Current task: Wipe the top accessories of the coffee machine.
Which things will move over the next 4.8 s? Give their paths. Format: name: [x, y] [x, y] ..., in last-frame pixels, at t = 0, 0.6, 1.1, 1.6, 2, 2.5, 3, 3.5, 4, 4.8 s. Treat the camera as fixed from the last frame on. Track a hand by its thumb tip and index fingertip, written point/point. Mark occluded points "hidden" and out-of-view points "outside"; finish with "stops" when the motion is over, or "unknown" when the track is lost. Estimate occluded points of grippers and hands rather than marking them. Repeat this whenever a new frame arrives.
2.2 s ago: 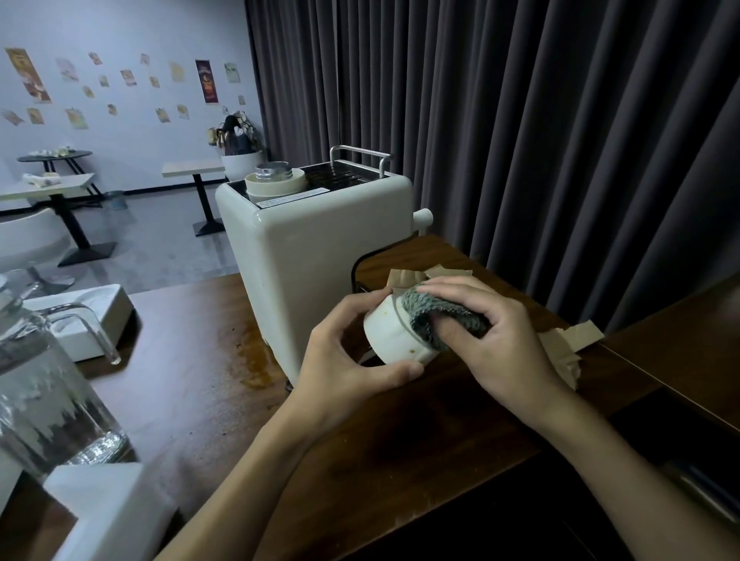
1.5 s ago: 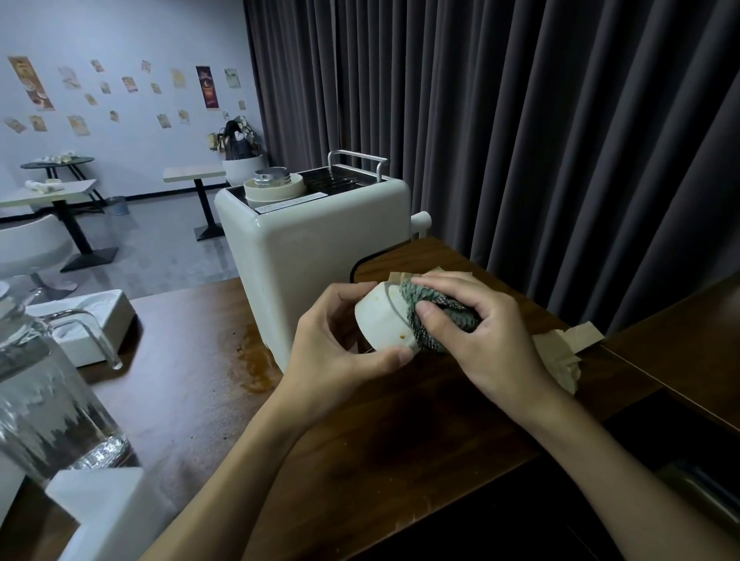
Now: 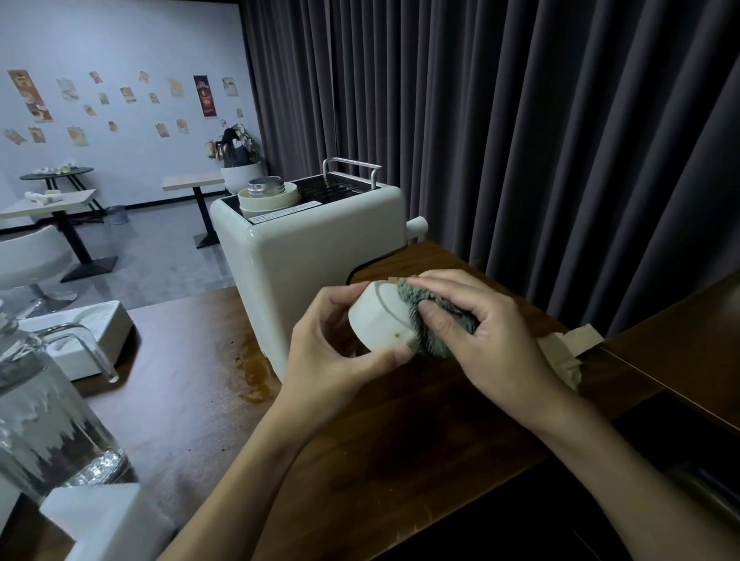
small white ceramic cup: [383, 317] [408, 351] [375, 301] [389, 303] [374, 309] [390, 314] [393, 316] [389, 309] [383, 306] [391, 333]
green cleaning cloth: [435, 317] [416, 320] [428, 316] [444, 320] [430, 320] [442, 322] [449, 315] [441, 319] [434, 325] [455, 315]
left hand: [409, 347]/[368, 295] [428, 381]/[390, 311] [384, 310]/[370, 303] [387, 313]/[403, 315] [402, 316]/[375, 307] [389, 315]/[390, 305] [414, 342]/[374, 298] [423, 353]/[369, 296] [394, 315]/[385, 283] [401, 367]/[368, 299]
right hand: [420, 303]/[404, 278] [408, 321]/[388, 305] [429, 308]/[417, 280] [437, 305]/[428, 270] [421, 321]/[414, 283] [438, 308]/[429, 272] [445, 309]/[436, 269] [441, 315]/[434, 272] [417, 319]/[426, 273] [442, 310]/[447, 266]

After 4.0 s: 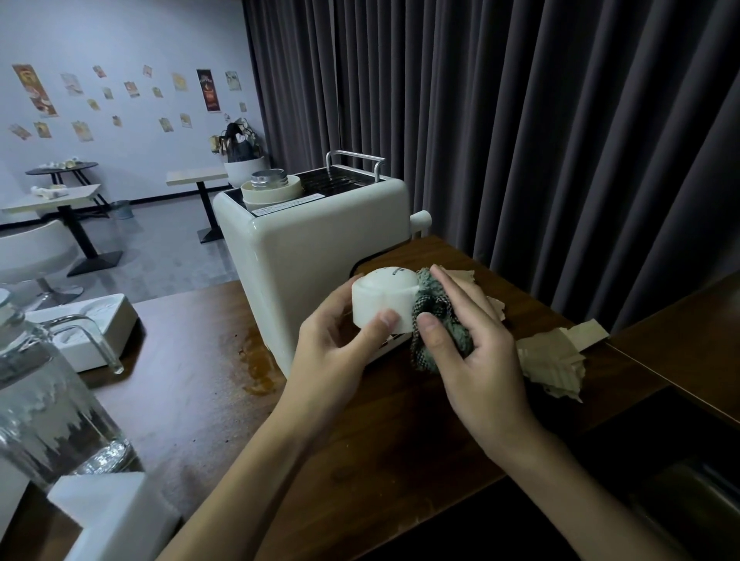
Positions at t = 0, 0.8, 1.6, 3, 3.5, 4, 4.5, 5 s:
small white ceramic cup: [386, 298] [394, 326] [379, 319] [373, 307] [391, 315] [399, 326] [408, 359] [428, 365]
green cleaning cloth: [437, 318] [459, 307] [434, 326] [425, 326] [446, 324] [453, 331] [433, 317] [440, 323]
left hand: [397, 307]/[388, 275] [404, 360]/[371, 291] [415, 347]/[360, 302] [382, 313]/[371, 306] [398, 347]/[380, 304] [416, 365]/[387, 288] [427, 395]/[400, 317] [446, 393]/[414, 314]
right hand: [420, 311]/[430, 265] [446, 303]/[451, 258] [423, 320]/[411, 289] [410, 340]/[399, 310] [441, 311]/[427, 281] [440, 312]/[429, 280] [424, 324]/[395, 314] [437, 334]/[406, 327]

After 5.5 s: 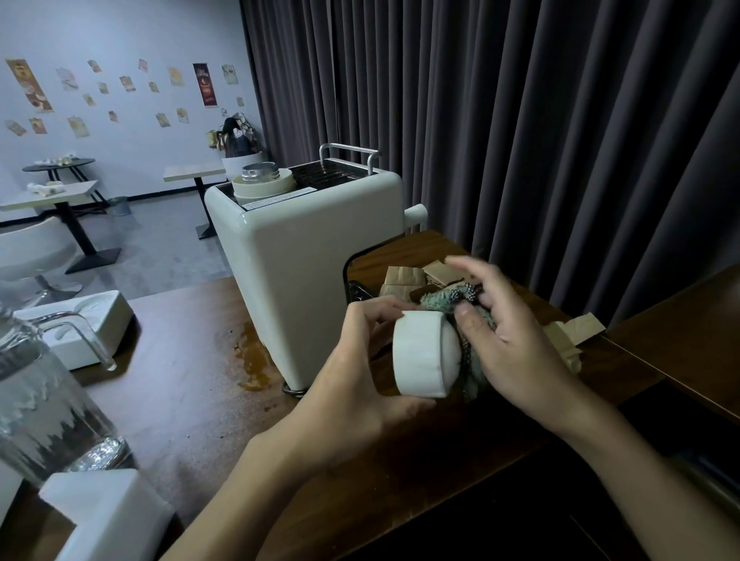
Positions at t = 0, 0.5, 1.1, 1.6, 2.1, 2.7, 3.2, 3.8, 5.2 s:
small white ceramic cup: [425, 353] [412, 345] [413, 337] [392, 322] [414, 346] [439, 367] [454, 399] [451, 393] hidden
green cleaning cloth: [462, 324] [428, 301] [463, 297] [444, 314] [458, 328] [476, 360] [488, 375] [429, 243] [303, 163]
left hand: [435, 392]/[403, 313] [429, 383]/[389, 309] [430, 373]/[391, 299] [402, 354]/[367, 294] [422, 383]/[391, 299] [458, 413]/[416, 334] [469, 429]/[441, 367] [384, 245]/[387, 233] [270, 194]/[235, 132]
right hand: [453, 304]/[435, 267] [413, 289]/[416, 283] [449, 286]/[462, 258] [456, 303]/[446, 245] [454, 309]/[432, 282] [460, 334]/[451, 306] [472, 361]/[478, 336] [416, 234]/[424, 194] [290, 159]/[275, 157]

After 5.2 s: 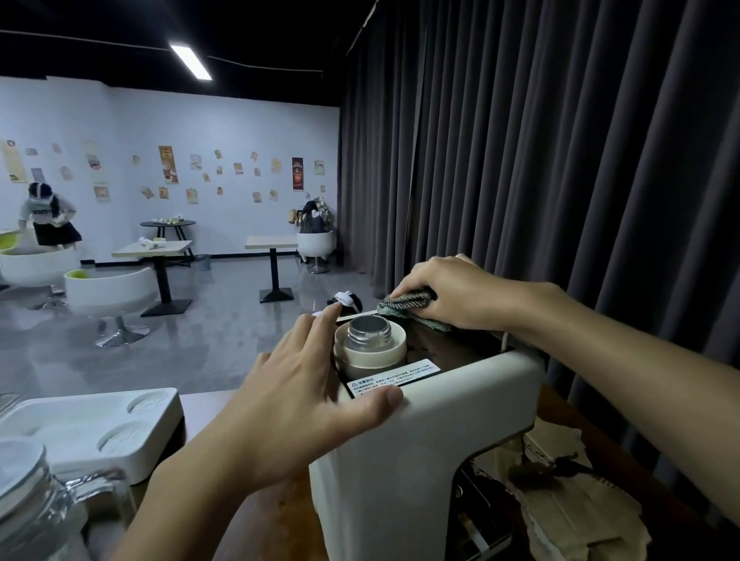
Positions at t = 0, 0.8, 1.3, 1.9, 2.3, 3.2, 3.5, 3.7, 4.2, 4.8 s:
green cleaning cloth: [410, 308] [444, 341] [401, 312] [445, 347] [424, 325] [344, 316] [412, 320] [440, 336] [399, 383] [379, 396]
left hand: [396, 395]/[356, 290] [394, 397]/[355, 300] [397, 395]/[359, 309] [393, 399]/[352, 310] [395, 407]/[346, 302] [379, 404]/[314, 325] [377, 403]/[320, 329] [371, 404]/[325, 330] [345, 436]/[316, 331] [373, 394]/[359, 364]
right hand: [397, 302]/[379, 297] [454, 349]/[419, 331] [401, 320]/[380, 305] [456, 354]/[418, 338] [431, 331]/[400, 321] [373, 316]/[335, 315] [417, 337]/[387, 324] [446, 357]/[407, 326] [391, 401]/[352, 377] [414, 397]/[383, 362]

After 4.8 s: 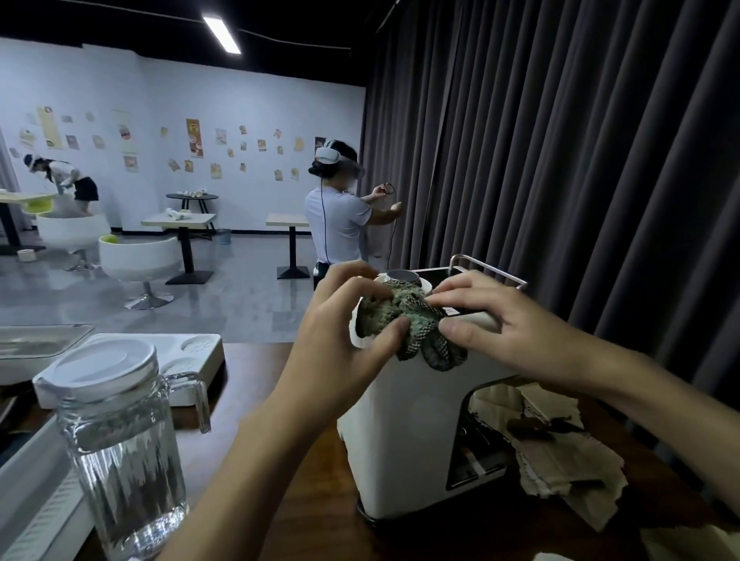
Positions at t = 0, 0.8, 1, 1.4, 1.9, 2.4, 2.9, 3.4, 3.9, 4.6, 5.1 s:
green cleaning cloth: [410, 324] [367, 296] [365, 285] [378, 313] [374, 304] [450, 332] [478, 316] [469, 301] [449, 276] [391, 265] [458, 298]
left hand: [407, 321]/[396, 299] [358, 282]/[365, 271] [361, 272]/[365, 264] [374, 301]/[378, 294] [366, 289]/[370, 288] [457, 310]/[434, 294] [438, 312]/[416, 302] [433, 326]/[374, 272] [424, 328]/[360, 276] [415, 334]/[352, 280] [414, 344]/[353, 280]
right hand: [440, 323]/[415, 300] [439, 341]/[426, 275] [441, 339]/[432, 267] [439, 345]/[438, 260] [438, 345]/[444, 260] [465, 351]/[456, 278] [488, 311]/[483, 297] [464, 302]/[448, 284] [440, 289]/[433, 284] [398, 275]/[385, 271] [461, 309]/[440, 300]

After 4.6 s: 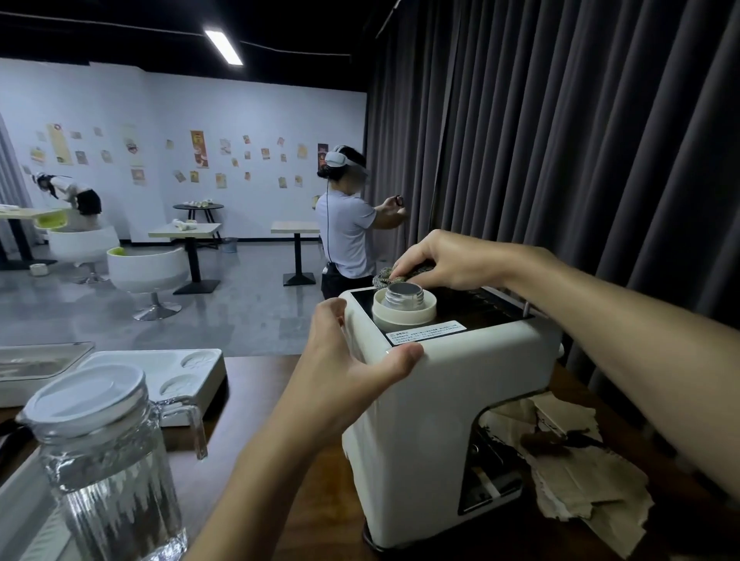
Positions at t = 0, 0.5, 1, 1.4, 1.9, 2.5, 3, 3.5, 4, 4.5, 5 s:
green cleaning cloth: [393, 276] [464, 312] [404, 342] [517, 298] [588, 326] [582, 338] [525, 331] [518, 340] [551, 381] [494, 349] [380, 371]
white espresso machine: [439, 406] [439, 406] [439, 406] [439, 406] [434, 406] [435, 407] [405, 404] [397, 405] [410, 413] [404, 422] [404, 422]
left hand: [419, 355]/[352, 294] [417, 367]/[353, 295] [411, 391]/[340, 286] [430, 367]/[394, 282] [553, 309]/[517, 321] [518, 306]/[521, 303] [456, 319]/[460, 317] [444, 331]/[440, 316] [382, 322]/[384, 344] [376, 324]/[380, 346] [370, 312]/[384, 339]
right hand: [400, 287]/[387, 283] [469, 324]/[445, 314] [404, 345]/[375, 335] [514, 301]/[496, 263] [577, 318]/[567, 292] [572, 328]/[559, 304] [519, 327]/[510, 288] [506, 334]/[484, 303] [537, 374]/[510, 338] [500, 355]/[490, 320] [403, 391]/[383, 354]

